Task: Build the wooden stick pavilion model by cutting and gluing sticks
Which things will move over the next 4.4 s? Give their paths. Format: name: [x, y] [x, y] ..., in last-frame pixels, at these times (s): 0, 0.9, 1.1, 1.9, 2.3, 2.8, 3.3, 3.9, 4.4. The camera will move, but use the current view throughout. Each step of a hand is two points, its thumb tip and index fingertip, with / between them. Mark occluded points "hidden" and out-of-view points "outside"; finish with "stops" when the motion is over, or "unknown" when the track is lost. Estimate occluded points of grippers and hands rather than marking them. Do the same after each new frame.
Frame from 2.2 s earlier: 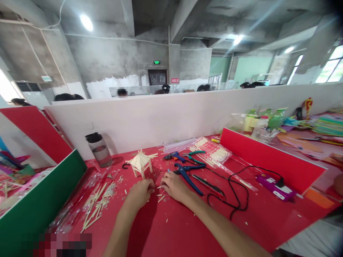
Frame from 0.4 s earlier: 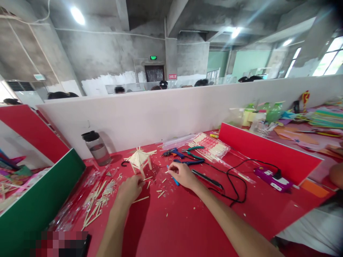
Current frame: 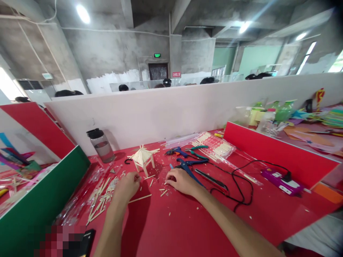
wooden stick pavilion model: [143, 159] [142, 158] [138, 158] [142, 160] [143, 161] [139, 153] stops
short wooden stick: [166, 183] [166, 182] [165, 180] [167, 167] [166, 169] [169, 167] [171, 164] [171, 164] hidden
left hand: [138, 179]/[139, 181] [142, 151]/[139, 153] [139, 149]/[137, 150] [142, 152]/[137, 152] [142, 155]/[138, 154] [144, 150]/[145, 144] [165, 166]/[167, 168] [164, 163]/[169, 166] [159, 160]/[161, 165]
right hand: [166, 181]/[167, 182] [166, 180]/[167, 181] [167, 179]/[167, 180] [170, 167]/[169, 167] [168, 169]/[168, 169] [172, 167]/[173, 167] [175, 164]/[176, 165] [175, 164]/[175, 164] [167, 174]/[168, 175]

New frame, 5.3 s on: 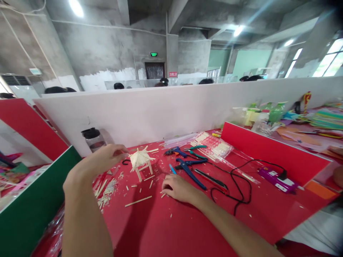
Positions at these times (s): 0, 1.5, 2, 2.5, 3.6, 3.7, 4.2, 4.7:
wooden stick pavilion model: [141, 161] [140, 161] [141, 161] [141, 162] [151, 154] [151, 154] [151, 154] [142, 158]
left hand: [128, 156]/[128, 155] [128, 161]/[128, 156] [132, 159]/[131, 157] [132, 158]/[130, 156] [175, 168]/[179, 172] [172, 165]/[175, 170] [138, 154]/[133, 159] [144, 153]/[143, 158]
right hand: [162, 191]/[163, 193] [170, 170]/[171, 175] [175, 166]/[174, 170] [176, 165]/[174, 168] [180, 169]/[177, 173] [178, 165]/[174, 173] [179, 151]/[181, 149] [181, 152]/[179, 146]

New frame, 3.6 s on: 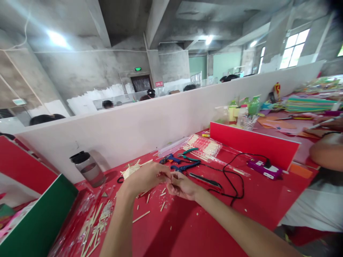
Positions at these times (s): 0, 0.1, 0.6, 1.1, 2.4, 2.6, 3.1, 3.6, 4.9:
wooden stick pavilion model: [132, 171] [132, 171] [132, 171] [128, 177] [132, 174] [133, 175] [136, 174] [136, 175] [130, 178]
blue hot glue gun: [169, 158] [169, 158] [168, 159] [168, 157] [170, 159] [169, 163] [167, 165] [167, 166] [166, 170]
left hand: [165, 179]/[170, 182] [162, 176]/[166, 180] [127, 171]/[124, 178] [135, 169]/[135, 174] [137, 160]/[135, 165] [139, 160]/[136, 165] [143, 160]/[141, 165] [142, 160]/[140, 165] [138, 163]/[137, 167]
right hand: [170, 179]/[170, 183] [169, 175]/[167, 183] [172, 159]/[174, 157] [175, 159]/[173, 154] [171, 169]/[171, 169] [167, 168]/[170, 174] [165, 169]/[170, 175] [164, 171]/[167, 173] [163, 174]/[166, 176]

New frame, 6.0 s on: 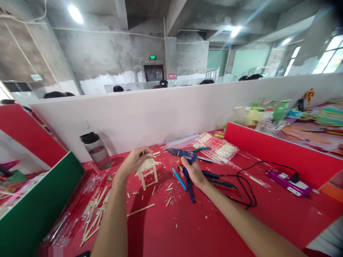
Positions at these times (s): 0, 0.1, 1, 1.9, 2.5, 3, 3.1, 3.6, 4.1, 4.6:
blue hot glue gun: [184, 155] [181, 161] [177, 167] [186, 152] [189, 161] [185, 163] [185, 163] [187, 162] [197, 159] [198, 163]
short wooden stick: hidden hidden hidden [170, 163] [173, 173] [169, 174] [170, 175] [173, 175] [169, 174] [171, 174]
left hand: [152, 155]/[151, 158] [151, 154]/[149, 157] [149, 153]/[148, 156] [166, 159]/[167, 161] [176, 175]/[174, 173] [170, 178]/[171, 177] [172, 178]/[173, 180] [175, 178]/[175, 183] [167, 179]/[170, 178] [166, 179]/[169, 177]
right hand: [182, 158]/[179, 164] [178, 164]/[178, 170] [175, 170]/[178, 173] [178, 161]/[178, 163] [177, 168]/[179, 169] [174, 172]/[176, 171] [174, 173]/[176, 171] [176, 169]/[179, 171] [197, 160]/[197, 170] [195, 163]/[202, 172]

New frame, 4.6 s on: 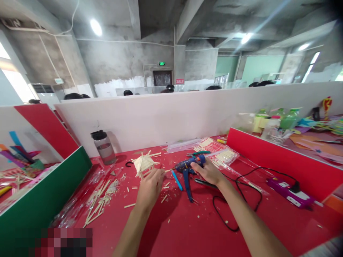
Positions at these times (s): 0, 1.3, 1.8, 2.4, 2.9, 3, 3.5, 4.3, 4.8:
left hand: [162, 176]/[166, 175] [169, 173]/[167, 181] stops
right hand: [190, 163]/[197, 172] [188, 166]/[191, 169] [185, 170]/[195, 173] [186, 167]/[196, 171] [186, 171]/[189, 171] [186, 170]/[189, 171] [186, 168]/[195, 171] [186, 170]/[190, 170] [188, 164]/[194, 167]

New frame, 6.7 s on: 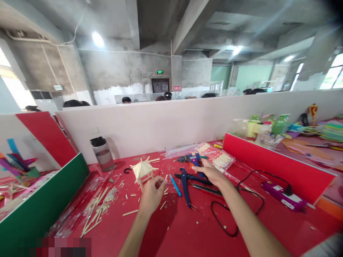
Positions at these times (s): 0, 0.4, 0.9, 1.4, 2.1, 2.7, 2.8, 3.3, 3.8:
blue hot glue gun: [192, 160] [188, 159] [185, 164] stops
right hand: [193, 167]/[195, 164] [193, 162]/[194, 162] [190, 168]/[188, 164] [167, 177]/[165, 178] [168, 180]/[167, 180] [167, 177]/[166, 179] [167, 177]/[165, 180] stops

